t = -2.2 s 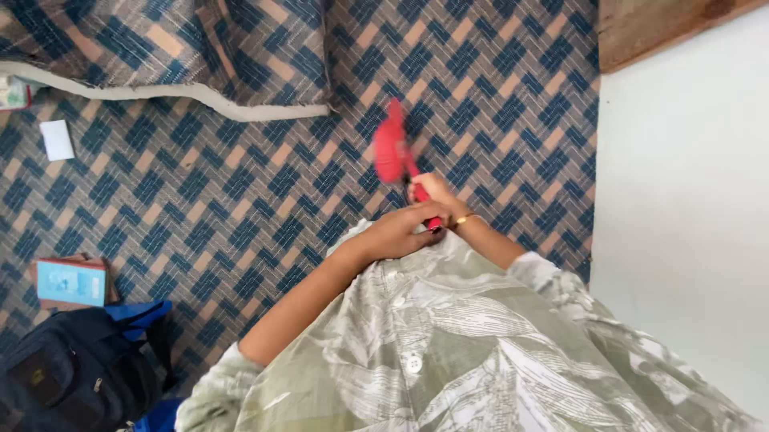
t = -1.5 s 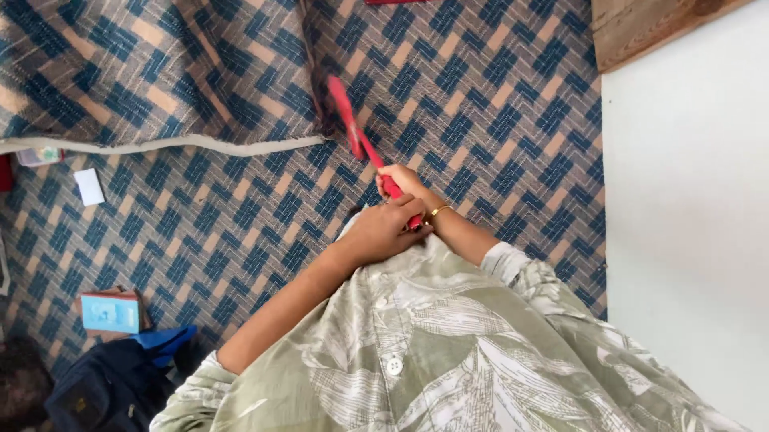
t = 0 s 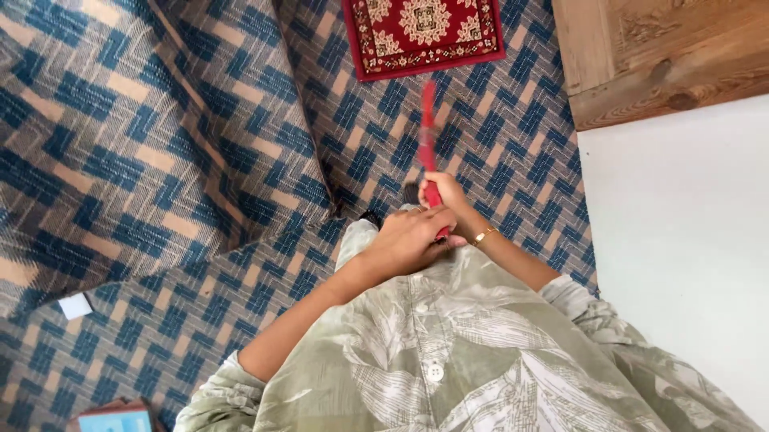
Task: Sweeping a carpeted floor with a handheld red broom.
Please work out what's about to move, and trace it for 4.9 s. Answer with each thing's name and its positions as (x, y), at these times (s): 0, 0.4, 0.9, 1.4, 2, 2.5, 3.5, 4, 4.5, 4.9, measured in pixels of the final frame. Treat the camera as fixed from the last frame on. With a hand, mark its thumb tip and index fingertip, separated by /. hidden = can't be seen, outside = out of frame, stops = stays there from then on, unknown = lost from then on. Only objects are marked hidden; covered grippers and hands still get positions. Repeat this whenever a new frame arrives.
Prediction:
red broom: (429, 158) (382, 99) (490, 46) outside outside outside outside outside (565, 4) outside
left hand: (462, 243)/(442, 231) (461, 169)/(444, 156) (522, 84)/(503, 85) (481, 31)/(456, 33) outside outside outside outside outside outside
right hand: (425, 174)/(426, 185) (384, 129)/(386, 141) (457, 77)/(457, 86) (417, 52)/(417, 62) outside outside (522, 13)/(518, 18) outside (506, 31)/(503, 23) (439, 35)/(445, 26)

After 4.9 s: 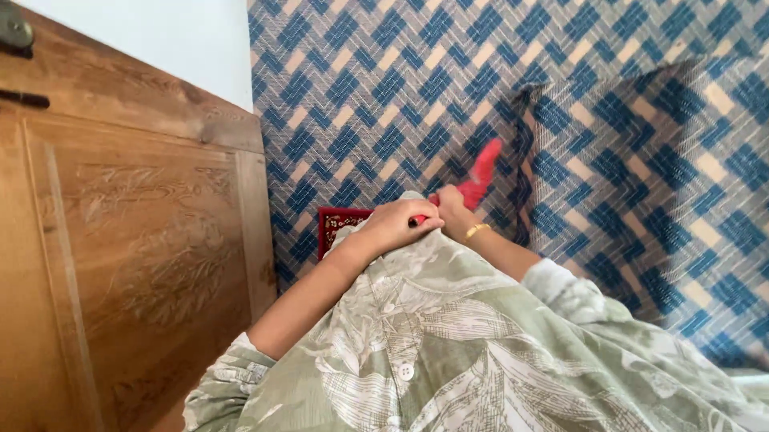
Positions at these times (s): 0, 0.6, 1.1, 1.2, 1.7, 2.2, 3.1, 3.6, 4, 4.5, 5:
red broom: (461, 192) (406, 139) (334, 136) (300, 124) (260, 132) (298, 26) (451, 13) (460, 39) outside outside outside
left hand: (442, 225)/(433, 225) (441, 221)/(422, 216) (344, 184)/(334, 189) (326, 178)/(316, 184) (291, 147)/(279, 133) (305, 104)/(293, 97) (393, 39)/(389, 25) outside outside outside outside
right hand: (435, 189)/(430, 194) (406, 160)/(407, 165) (341, 153)/(344, 155) (316, 147)/(318, 151) (305, 136)/(306, 145) (320, 51)/(323, 51) (456, 56)/(458, 47) (442, 53)/(444, 55) outside (522, 2)/(527, 2) outside

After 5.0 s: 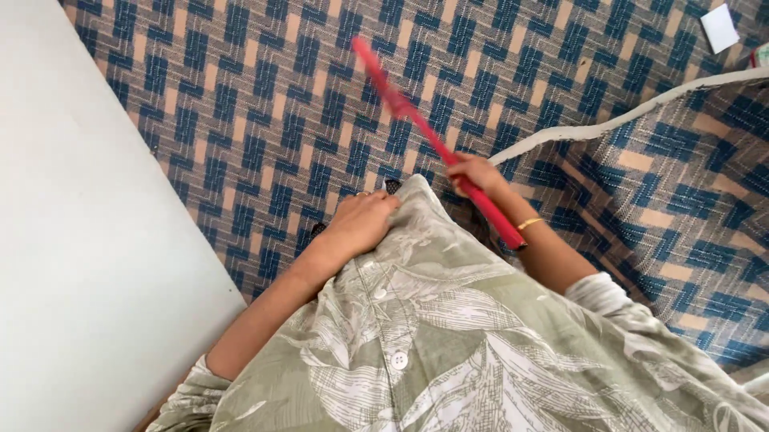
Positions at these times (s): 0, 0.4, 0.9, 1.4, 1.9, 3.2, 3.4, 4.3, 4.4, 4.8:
red broom: (433, 138) (506, 105) (404, 126) (539, 70) (438, 69) (663, 39) (670, 68) (617, 27) (566, 21) outside
left hand: (388, 221)/(396, 205) (388, 211)/(389, 194) (411, 186)/(408, 172) (417, 124)/(421, 107) (474, 91)/(473, 79) (563, 61)/(561, 45) (553, 63)/(549, 52) (567, 18)/(555, 17) (576, 4)/outside outside
right hand: (448, 172)/(448, 153) (494, 124)/(492, 128) (419, 145)/(418, 143) (521, 91)/(523, 94) (456, 94)/(455, 98) (644, 74)/(647, 63) (636, 86)/(636, 90) (606, 47)/(598, 51) (558, 43)/(557, 43) outside

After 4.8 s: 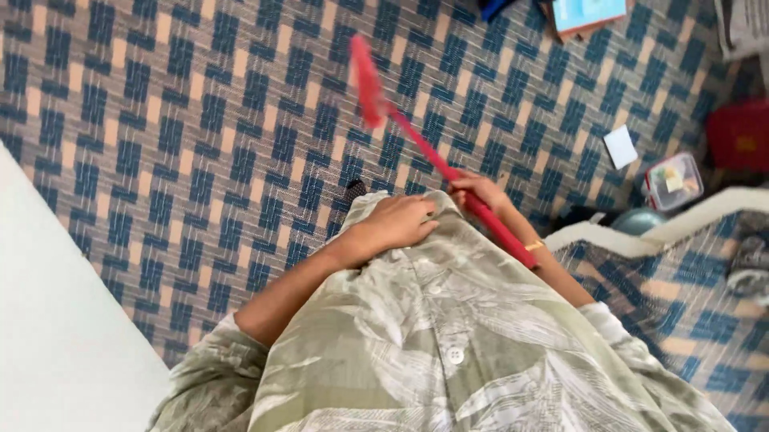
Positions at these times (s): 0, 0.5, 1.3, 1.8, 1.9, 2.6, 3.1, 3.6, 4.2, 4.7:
red broom: (429, 152) (470, 97) (496, 41) (421, 69) (425, 46) (359, 62) outside outside outside outside
left hand: (436, 227)/(429, 217) (441, 161)/(430, 155) (482, 115)/(471, 118) (446, 151)/(448, 152) (441, 161)/(443, 157) (341, 96)/(347, 100) outside outside outside outside
right hand: (455, 180)/(448, 170) (469, 111)/(467, 124) (499, 66)/(505, 73) (457, 61)/(440, 70) (470, 48)/(449, 50) (375, 58)/(379, 63) outside outside outside outside

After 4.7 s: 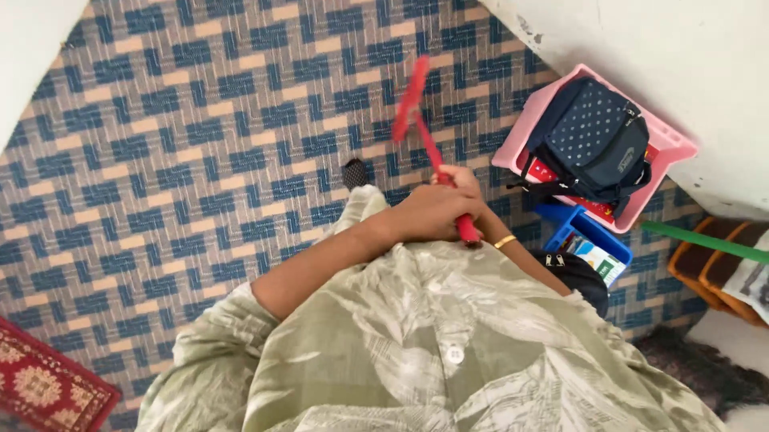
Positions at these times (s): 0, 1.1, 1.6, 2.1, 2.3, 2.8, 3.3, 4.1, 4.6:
red broom: (430, 148) (496, 26) outside outside (380, 28) (313, 124) (289, 164) (282, 119) (246, 133)
left hand: (477, 244)/(475, 222) (490, 62)/(480, 57) (471, 3)/(451, 2) outside (456, 4)/(439, 21) (425, 50)/(407, 33) (350, 121)/(335, 120) (322, 49)/(308, 56) (305, 14)/(296, 51)
right hand: (433, 169)/(432, 182) (475, 63)/(470, 72) (394, 24)/(399, 31) (425, 23)/(430, 33) (390, 57)/(400, 63) (346, 110)/(348, 114) (318, 149)/(321, 150) (310, 118)/(316, 115) (279, 125)/(285, 123)

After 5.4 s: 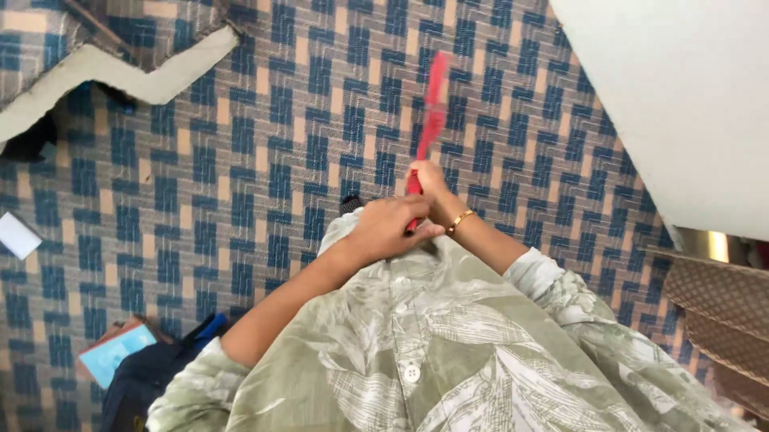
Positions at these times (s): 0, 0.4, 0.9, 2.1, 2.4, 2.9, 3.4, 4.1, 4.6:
red broom: (424, 146) (331, 152) (438, 74) outside outside outside outside outside outside
left hand: (443, 235)/(419, 226) (439, 202)/(423, 187) (478, 102)/(454, 110) (447, 25)/(421, 34) (349, 11)/(343, 13) outside outside outside outside
right hand: (411, 165)/(409, 172) (354, 170)/(353, 171) (430, 95)/(427, 105) (402, 41)/(404, 49) outside (352, 11)/(350, 17) outside outside outside

